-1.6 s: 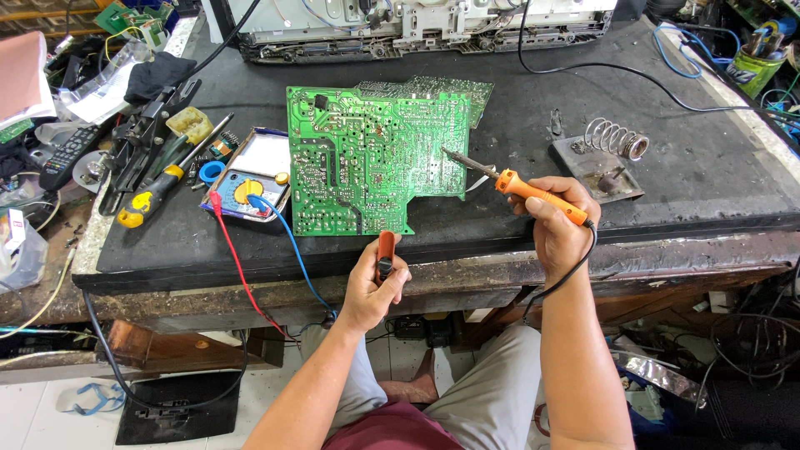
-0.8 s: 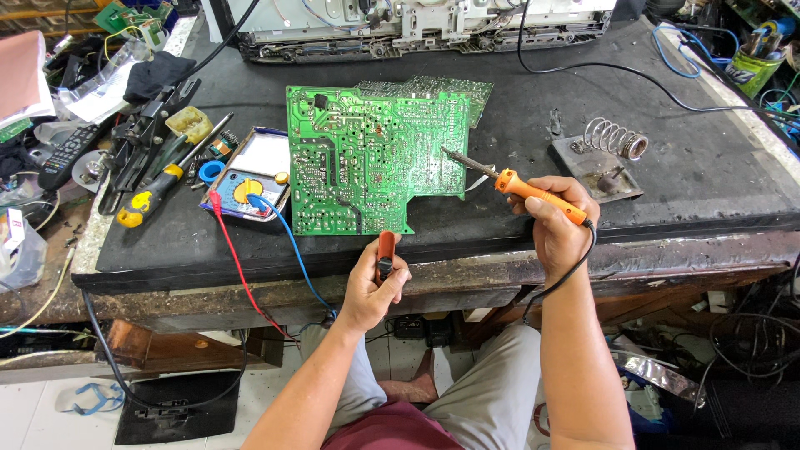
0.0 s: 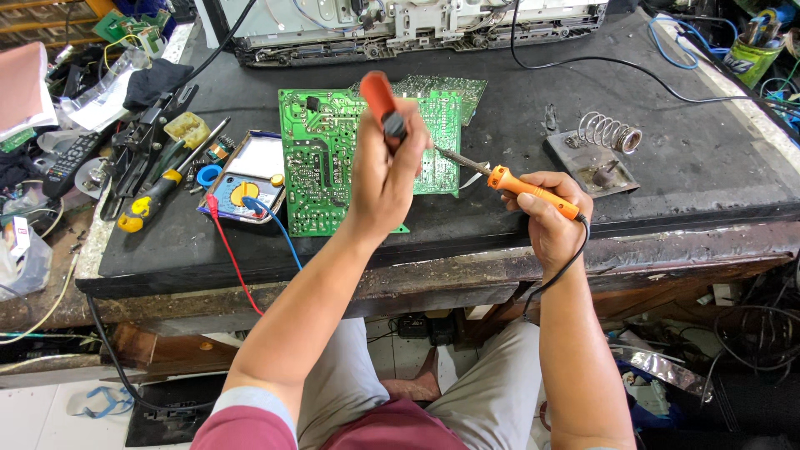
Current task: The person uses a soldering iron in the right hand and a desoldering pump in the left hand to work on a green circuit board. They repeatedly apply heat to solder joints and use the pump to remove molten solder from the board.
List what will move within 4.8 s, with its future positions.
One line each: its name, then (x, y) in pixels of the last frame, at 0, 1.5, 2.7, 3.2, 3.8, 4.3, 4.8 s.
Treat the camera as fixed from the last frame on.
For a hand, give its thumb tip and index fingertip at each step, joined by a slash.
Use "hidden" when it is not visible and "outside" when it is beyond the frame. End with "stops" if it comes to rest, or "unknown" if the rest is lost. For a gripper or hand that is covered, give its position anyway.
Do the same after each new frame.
red and black desoldering pump: (392, 122) (384, 252) (387, 263) (387, 263) (399, 267) (398, 121) (402, 86)
left hand: (418, 133)/(421, 124) (366, 241)/(402, 272) (405, 273)/(409, 256) (406, 273)/(409, 256) (413, 283)/(420, 269) (425, 131)/(428, 129) (427, 95)/(426, 88)

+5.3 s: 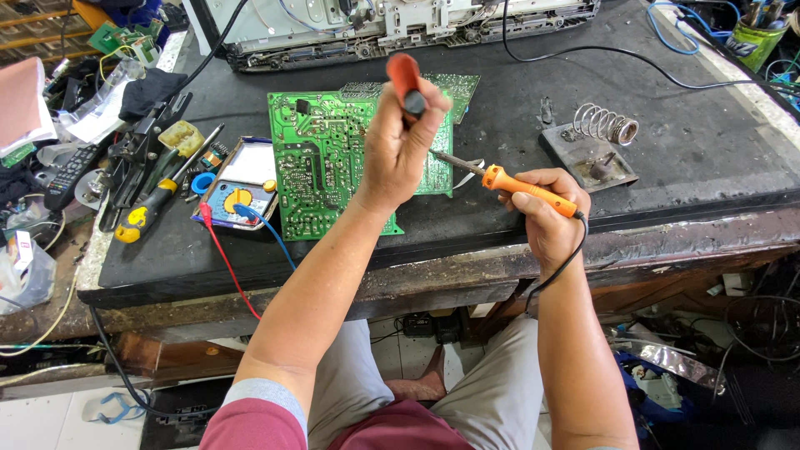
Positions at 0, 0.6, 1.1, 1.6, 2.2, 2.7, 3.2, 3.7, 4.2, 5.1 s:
red and black desoldering pump: (411, 99) (385, 253) (381, 225) (376, 106) (389, 94) (401, 94) (402, 96) (420, 156) (398, 253) (372, 119)
left hand: (434, 112)/(439, 102) (379, 257)/(400, 289) (399, 238)/(409, 226) (402, 121)/(403, 96) (412, 108)/(410, 89) (423, 110)/(423, 87) (426, 111)/(425, 93) (439, 161)/(451, 139) (396, 258)/(409, 273) (399, 121)/(404, 113)

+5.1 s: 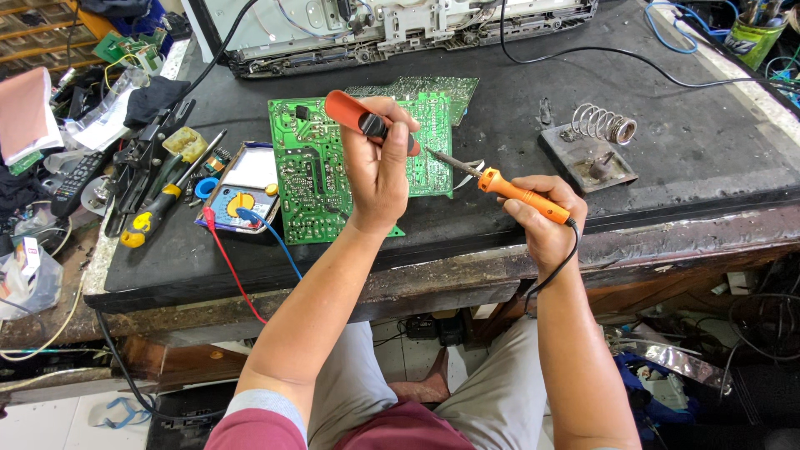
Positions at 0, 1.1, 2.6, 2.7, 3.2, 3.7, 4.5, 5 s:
red and black desoldering pump: (371, 124) (445, 157) (364, 123) (372, 119) (385, 119) (389, 171) (379, 255) (365, 233)
left hand: (398, 125)/(403, 117) (456, 157)/(465, 144) (392, 125)/(394, 115) (398, 124)/(399, 112) (409, 122)/(410, 108) (422, 183)/(425, 179) (378, 265)/(396, 275) (384, 237)/(401, 231)
right hand: (507, 201)/(520, 181) (523, 199)/(532, 181) (510, 203)/(521, 186) (508, 203)/(519, 186) (505, 204)/(515, 183) (519, 202)/(528, 184) (512, 198)/(524, 180) (508, 203)/(521, 184)

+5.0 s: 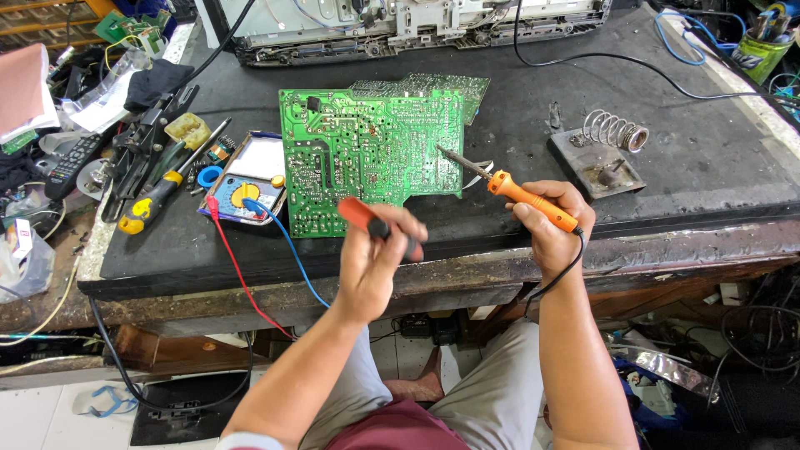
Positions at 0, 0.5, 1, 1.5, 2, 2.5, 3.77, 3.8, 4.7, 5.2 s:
orange soldering iron: (506, 188) (498, 193) (499, 193) (515, 189) (510, 187) (521, 177) (518, 171) stops
red and black desoldering pump: (379, 229) (389, 120) (402, 121) (398, 184) (395, 261) (391, 256) (400, 274) (400, 274) (388, 169) (408, 98)
left hand: (399, 234)/(416, 229) (417, 123)/(421, 114) (427, 125)/(429, 116) (427, 184)/(434, 172) (395, 272)/(412, 280) (410, 266)/(415, 251) (414, 288)/(417, 275) (414, 288)/(417, 275) (418, 181)/(433, 172) (434, 111)/(427, 110)
right hand: (518, 205)/(532, 186) (507, 216)/(523, 197) (508, 217)/(522, 198) (529, 208)/(542, 191) (523, 204)/(535, 188) (546, 183)/(544, 178) (543, 174)/(542, 171) (543, 174)/(542, 171) (538, 178)/(537, 170) (534, 179)/(532, 173)

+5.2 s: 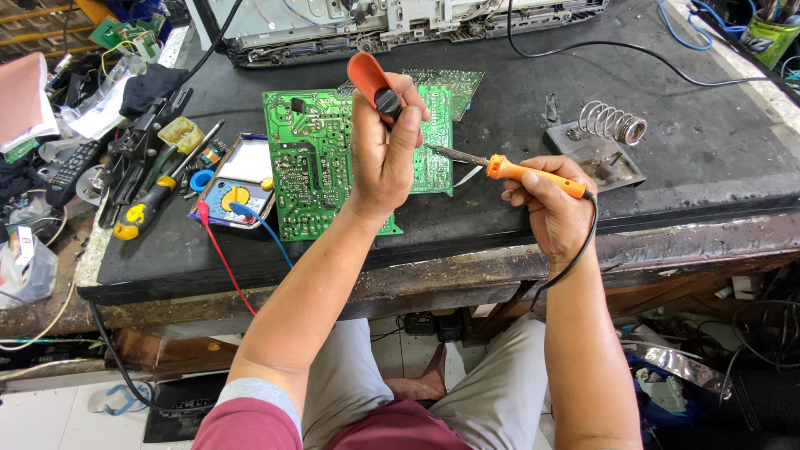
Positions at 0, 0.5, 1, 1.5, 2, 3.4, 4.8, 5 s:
red and black desoldering pump: (385, 99) (403, 101) (371, 211) (385, 268) stops
left hand: (412, 111)/(406, 110) (427, 113)/(425, 105) (395, 227)/(414, 230) (385, 279)/(399, 289) (394, 272)/(402, 282) (398, 274)/(402, 289) stops
right hand: (527, 176)/(525, 170) (526, 178)/(524, 173) (537, 187)/(541, 176) (526, 191)/(534, 178) (525, 192)/(533, 177) (514, 198)/(528, 180) stops

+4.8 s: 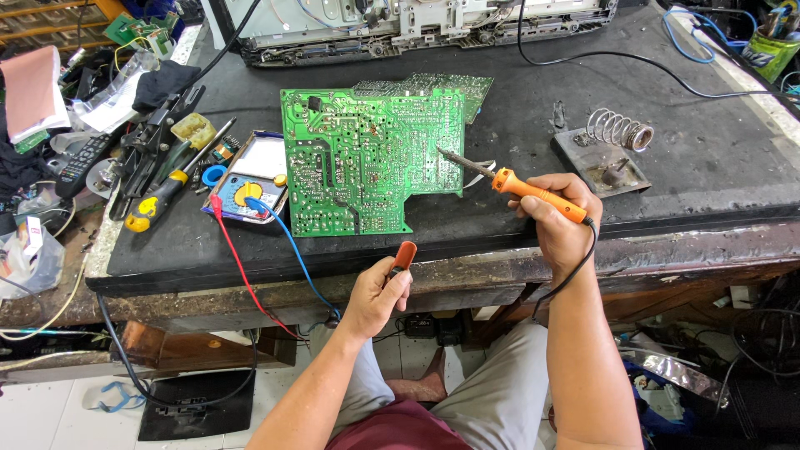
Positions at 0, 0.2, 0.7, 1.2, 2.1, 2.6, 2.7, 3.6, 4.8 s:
red and black desoldering pump: (400, 265) (400, 266) (401, 267) (401, 267) (394, 252) (392, 107) (393, 102) (442, 116) (400, 261)
left hand: (409, 273)/(409, 290) (409, 275)/(409, 291) (408, 274)/(409, 292) (409, 276)/(409, 294) (410, 269)/(421, 257) (418, 119)/(422, 99) (418, 113)/(422, 101) (461, 126)/(465, 111) (411, 267)/(420, 272)
right hand: (524, 200)/(535, 184) (527, 197)/(535, 181) (528, 196)/(536, 180) (533, 194)/(538, 177) (537, 186)/(540, 172) (537, 187)/(539, 171) (536, 190)/(539, 175) (539, 195)/(541, 184) (525, 201)/(536, 182)

